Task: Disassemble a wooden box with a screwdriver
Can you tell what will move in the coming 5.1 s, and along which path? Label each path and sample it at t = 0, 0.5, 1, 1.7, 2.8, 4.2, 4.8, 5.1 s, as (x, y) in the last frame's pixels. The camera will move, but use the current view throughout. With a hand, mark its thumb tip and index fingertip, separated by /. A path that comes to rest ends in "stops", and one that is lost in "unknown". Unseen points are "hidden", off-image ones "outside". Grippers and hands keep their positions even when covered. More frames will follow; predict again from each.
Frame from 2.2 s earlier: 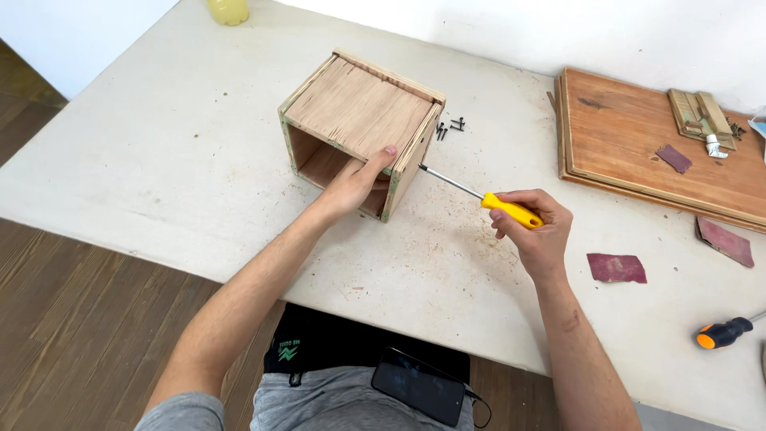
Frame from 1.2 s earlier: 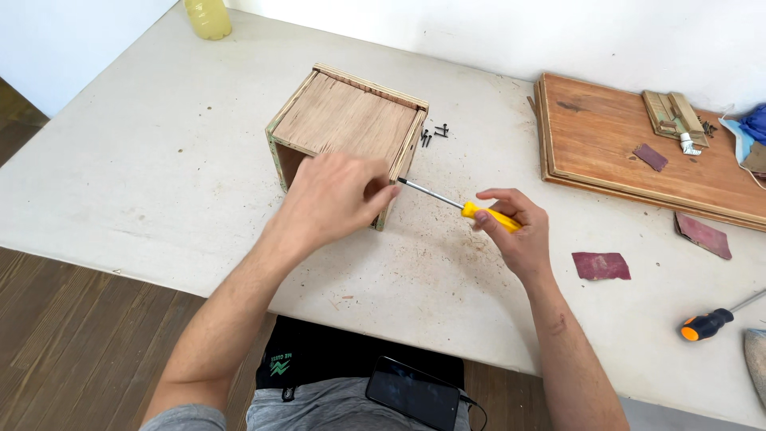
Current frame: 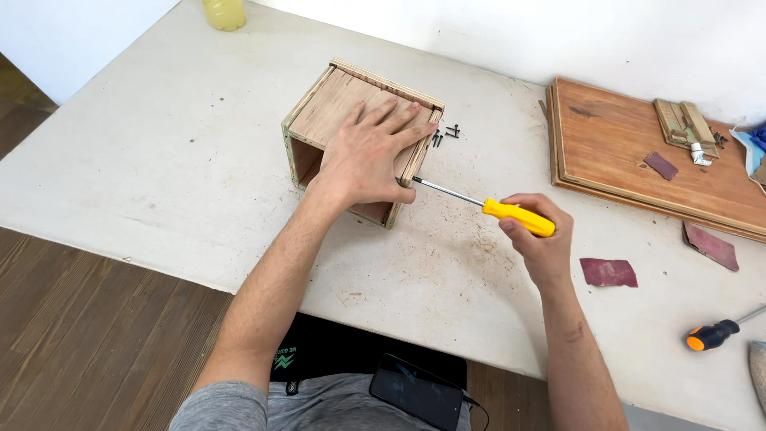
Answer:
right hand: (497, 216)/(503, 203) (497, 209)/(494, 219) (506, 214)/(504, 217) (508, 208)/(495, 229) (517, 210)/(499, 233) (513, 210)/(498, 210) (514, 213)/(508, 218) (519, 205)/(501, 219)

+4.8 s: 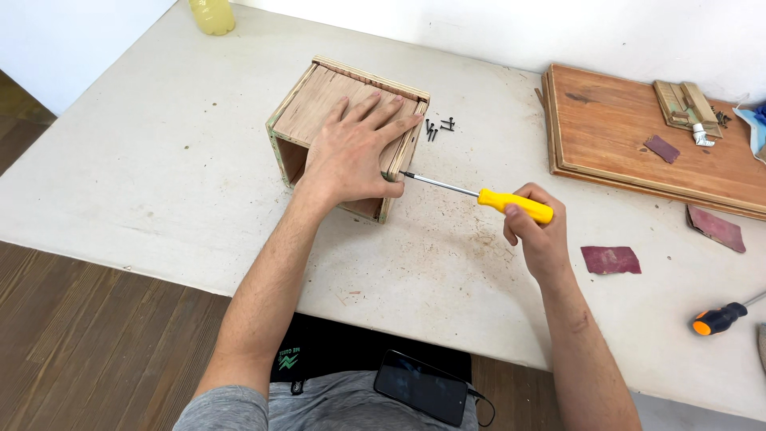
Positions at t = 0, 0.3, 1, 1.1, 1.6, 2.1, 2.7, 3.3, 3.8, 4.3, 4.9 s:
left hand: (395, 189)/(420, 120) (395, 190)/(420, 121) (399, 177)/(416, 139) stops
right hand: (509, 205)/(504, 210) (514, 196)/(497, 211) (504, 204)/(499, 211) (491, 211)/(493, 204) (511, 191)/(499, 212) (500, 205)/(504, 186) (502, 199)/(517, 175) (507, 204)/(522, 183) (514, 205)/(527, 195) (502, 205)/(524, 182) (509, 203)/(532, 181)

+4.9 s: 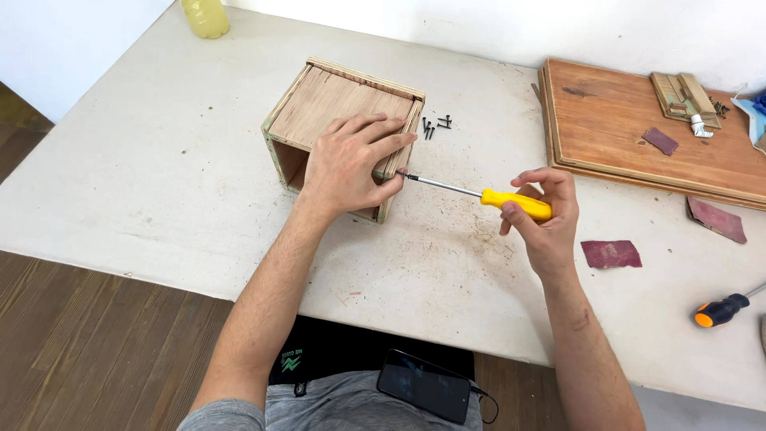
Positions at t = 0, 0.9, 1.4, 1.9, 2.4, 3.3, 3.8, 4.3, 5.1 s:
wooden box: (342, 138) (342, 136) (342, 136) (342, 138) (342, 138) (341, 143) (336, 162) stops
yellow-handled screwdriver: (485, 196) (486, 194) (497, 191) (551, 158) (551, 157) (485, 182) (491, 169) stops
left hand: (400, 174)/(413, 139) (402, 172)/(414, 139) (407, 177)/(412, 175) (405, 180)/(406, 180) (456, 188)/(452, 185) (410, 158)/(419, 94) (401, 184)/(420, 127) (396, 186)/(420, 128) (401, 179)/(425, 122)
right hand: (507, 202)/(529, 180) (511, 200)/(540, 174) (519, 198)/(535, 181) (571, 167)/(581, 166) (569, 165)/(580, 163) (507, 188)/(509, 184) (519, 170)/(517, 169) stops

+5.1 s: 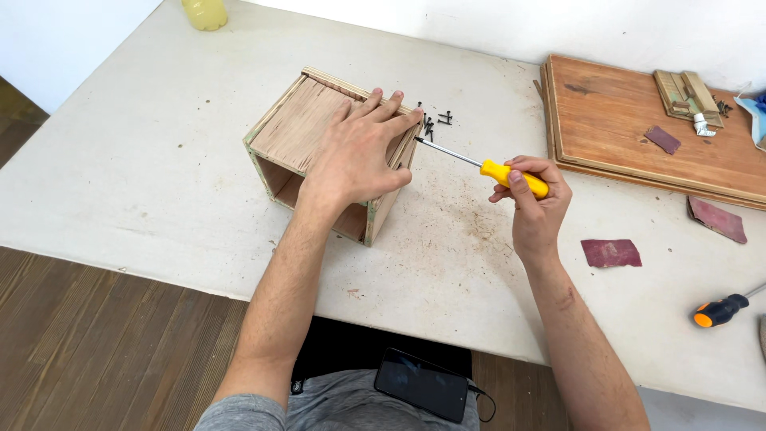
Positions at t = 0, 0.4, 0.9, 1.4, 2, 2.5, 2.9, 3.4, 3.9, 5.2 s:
left hand: (397, 174)/(422, 116) (392, 178)/(419, 121) (388, 181)/(417, 123) (388, 182)/(418, 124) (389, 180)/(414, 136) (388, 179)/(412, 135) stops
right hand: (515, 170)/(511, 168) (498, 178)/(499, 170) (497, 184)/(511, 170) (507, 181)/(513, 170) (504, 182)/(512, 169) (497, 185)/(507, 178) (489, 193)/(494, 190) (512, 177)/(492, 198) (496, 186)/(494, 189) (495, 184)/(489, 189)

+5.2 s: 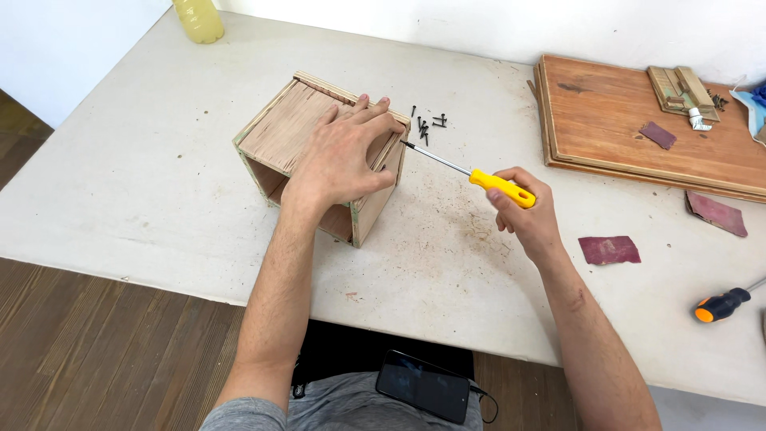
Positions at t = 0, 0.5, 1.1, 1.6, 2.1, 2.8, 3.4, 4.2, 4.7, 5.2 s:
yellow-handled screwdriver: (474, 176) (472, 178) (475, 175) (476, 177) (478, 175) (479, 177) (482, 176) (568, 141) (565, 143) (486, 183)
black screw: (403, 142) (403, 142) (403, 143) (403, 143) (403, 143) (405, 144) (409, 147) (428, 158) (429, 150) (429, 143)
left hand: (379, 179)/(403, 136) (379, 179)/(403, 136) (378, 179)/(403, 136) (380, 179)/(402, 136) (379, 179)/(402, 136) (380, 179)/(402, 136) (399, 141)/(405, 148) (423, 152)/(426, 154) (442, 110)/(444, 115) (403, 171)/(398, 132)
right hand: (490, 185)/(485, 190) (497, 175)/(487, 206) (508, 171)/(488, 202) (495, 185)/(485, 194) (492, 191)/(492, 189) (497, 183)/(488, 191) (504, 180)/(500, 177) (601, 150)/(586, 152) (596, 151)/(583, 155) (516, 183)/(509, 183)

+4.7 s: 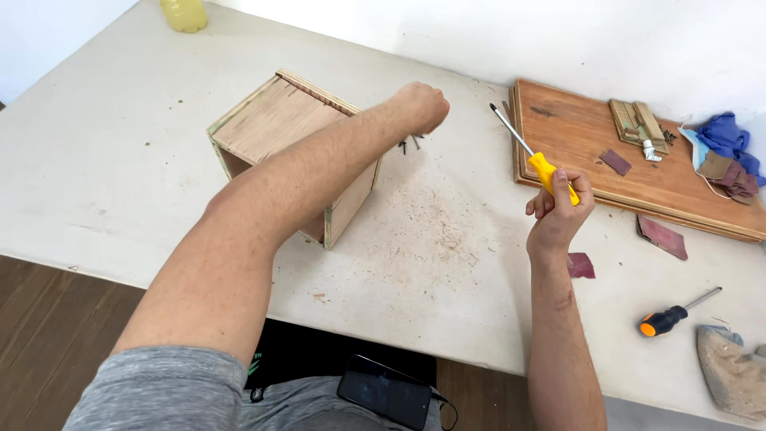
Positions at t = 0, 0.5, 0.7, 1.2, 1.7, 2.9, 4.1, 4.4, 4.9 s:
yellow-handled screwdriver: (536, 159) (462, 190) (435, 201) (439, 196) stops
left hand: (424, 120)/(426, 124) (384, 171)/(381, 134) (347, 200)/(358, 148) (354, 189)/(366, 142) stops
right hand: (563, 168)/(551, 171) (490, 192)/(483, 192) (464, 205)/(456, 199) (467, 204)/(461, 197) (453, 204)/(455, 195) (462, 198)/(451, 209) (475, 200)/(454, 216) (477, 199)/(450, 215) (453, 212)/(454, 199)

